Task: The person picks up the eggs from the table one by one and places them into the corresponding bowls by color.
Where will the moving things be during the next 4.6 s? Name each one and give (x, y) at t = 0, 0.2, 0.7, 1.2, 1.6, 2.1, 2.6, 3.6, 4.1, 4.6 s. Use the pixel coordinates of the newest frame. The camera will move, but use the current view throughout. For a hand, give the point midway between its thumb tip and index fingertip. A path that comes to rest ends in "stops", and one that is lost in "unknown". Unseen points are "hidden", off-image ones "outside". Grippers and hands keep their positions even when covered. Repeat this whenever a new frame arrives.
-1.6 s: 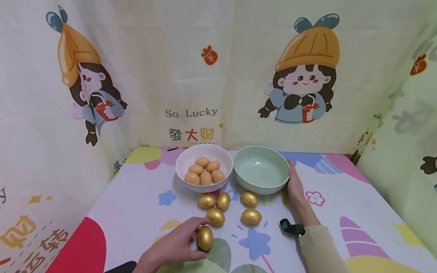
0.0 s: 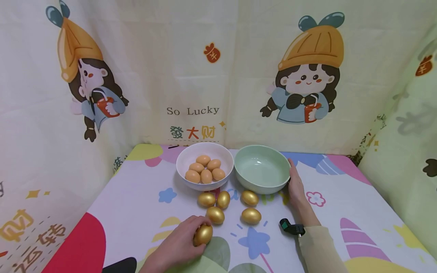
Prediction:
golden egg: (203, 235) (203, 225) (211, 192) (232, 171) (243, 164) (252, 162) (256, 167) (258, 170) (259, 167) (256, 174)
left hand: (208, 239) (207, 228) (213, 195) (232, 174) (244, 167) (253, 165) (256, 171) (258, 173) (259, 170) (260, 166)

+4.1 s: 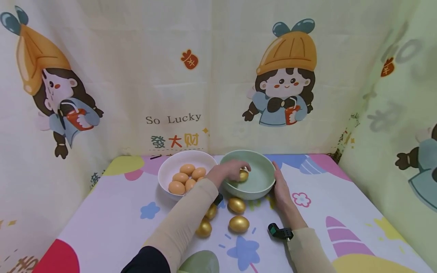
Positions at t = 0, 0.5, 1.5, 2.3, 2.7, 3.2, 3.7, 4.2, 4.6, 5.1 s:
golden egg: (203, 228) (203, 228) (203, 228) (203, 228) (203, 229) (204, 230) (204, 229) (210, 206) (220, 187) (231, 172)
left hand: (245, 176) (245, 171) (215, 190) (211, 224) (208, 231) (206, 235) (205, 234) (213, 210) (223, 190) (232, 177)

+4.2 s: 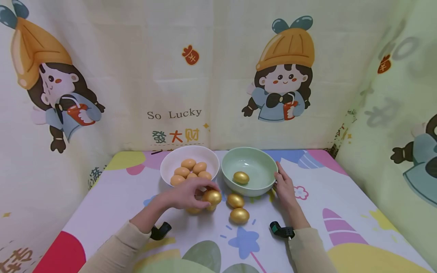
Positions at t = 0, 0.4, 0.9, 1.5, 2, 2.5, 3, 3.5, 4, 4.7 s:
golden egg: (212, 197) (221, 179) (232, 165) (241, 160) (245, 158) (252, 160) (250, 166) (249, 169) stops
left hand: (214, 201) (224, 182) (232, 169) (242, 163) (247, 161) (253, 164) (252, 168) (250, 171) (249, 170) (250, 168)

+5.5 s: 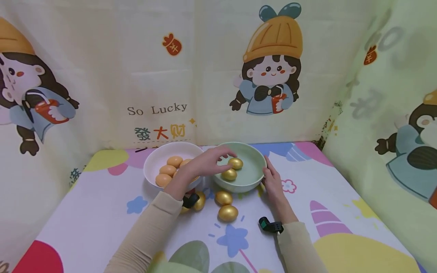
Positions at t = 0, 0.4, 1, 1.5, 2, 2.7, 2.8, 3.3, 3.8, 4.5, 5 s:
golden egg: (228, 213) (228, 213) (228, 213) (228, 213) (230, 215) (227, 215) (227, 215) (225, 197) (231, 180) (240, 162) (243, 165)
left hand: (234, 164) (223, 176) (227, 204) (230, 219) (231, 220) (228, 221) (228, 220) (228, 201) (235, 184) (245, 166) (246, 168)

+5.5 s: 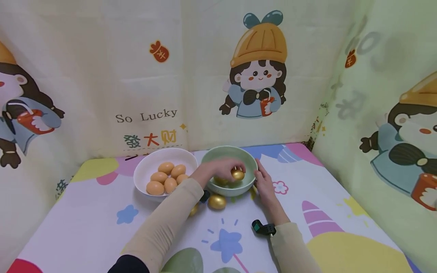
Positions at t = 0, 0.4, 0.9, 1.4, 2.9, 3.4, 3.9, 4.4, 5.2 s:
golden egg: (189, 206) (189, 206) (189, 206) (189, 206) hidden hidden (196, 214) (200, 200) (221, 172)
left hand: (239, 178) (239, 183) (237, 179) (230, 173) (196, 210) (196, 207) (200, 217) (206, 204) (226, 175)

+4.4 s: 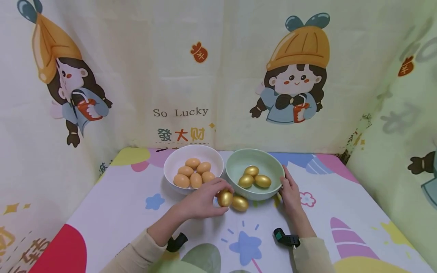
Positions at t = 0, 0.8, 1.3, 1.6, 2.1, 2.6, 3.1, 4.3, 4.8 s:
golden egg: (225, 199) (247, 174) (254, 177) (254, 180) (254, 184) stops
left hand: (230, 204) (252, 178) (257, 182) (257, 185) (256, 187) (257, 191) (254, 189) (249, 176) (242, 185)

